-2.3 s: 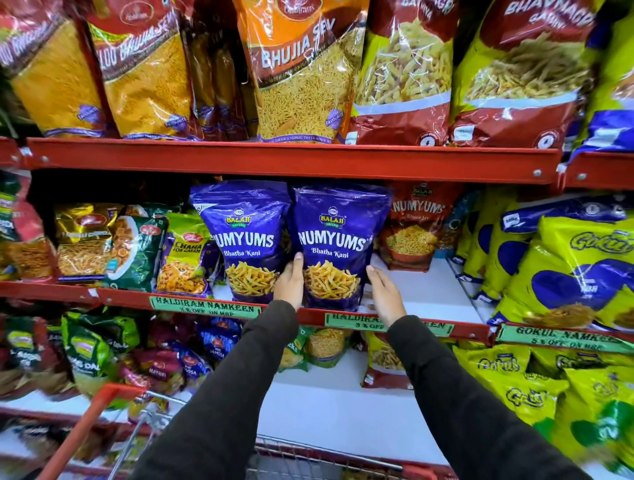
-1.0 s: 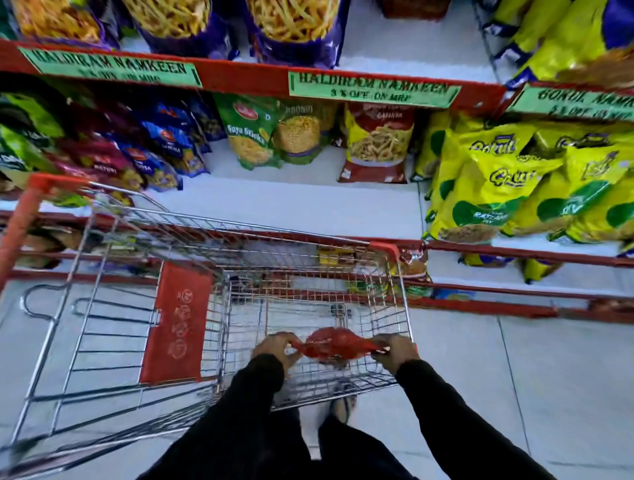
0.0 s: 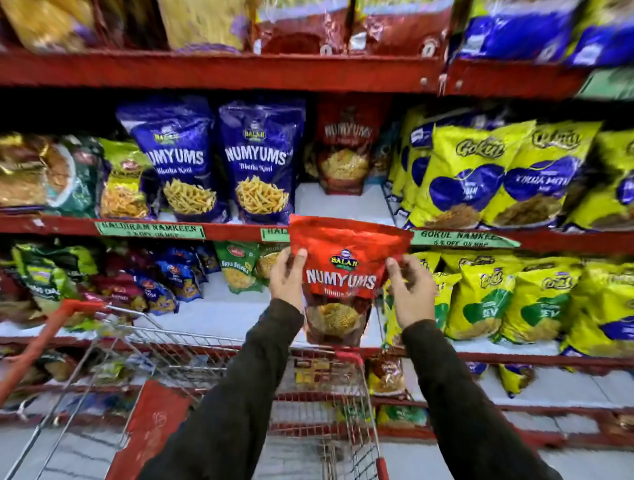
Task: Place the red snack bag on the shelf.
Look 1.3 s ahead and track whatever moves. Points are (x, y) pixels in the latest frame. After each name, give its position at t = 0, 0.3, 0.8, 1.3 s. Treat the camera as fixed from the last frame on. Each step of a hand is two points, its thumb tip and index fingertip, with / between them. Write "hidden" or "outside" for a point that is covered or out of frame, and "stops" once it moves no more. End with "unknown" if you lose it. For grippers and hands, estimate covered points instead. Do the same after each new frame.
red Numyums snack bag: (343, 280) (361, 197) (359, 161) (348, 156)
left hand: (304, 250)/(305, 248) (322, 159)/(323, 160) (326, 117)/(323, 121) (315, 139)/(313, 148)
right hand: (389, 258)/(388, 264) (409, 164)/(407, 169) (398, 113)/(396, 118) (376, 142)/(372, 146)

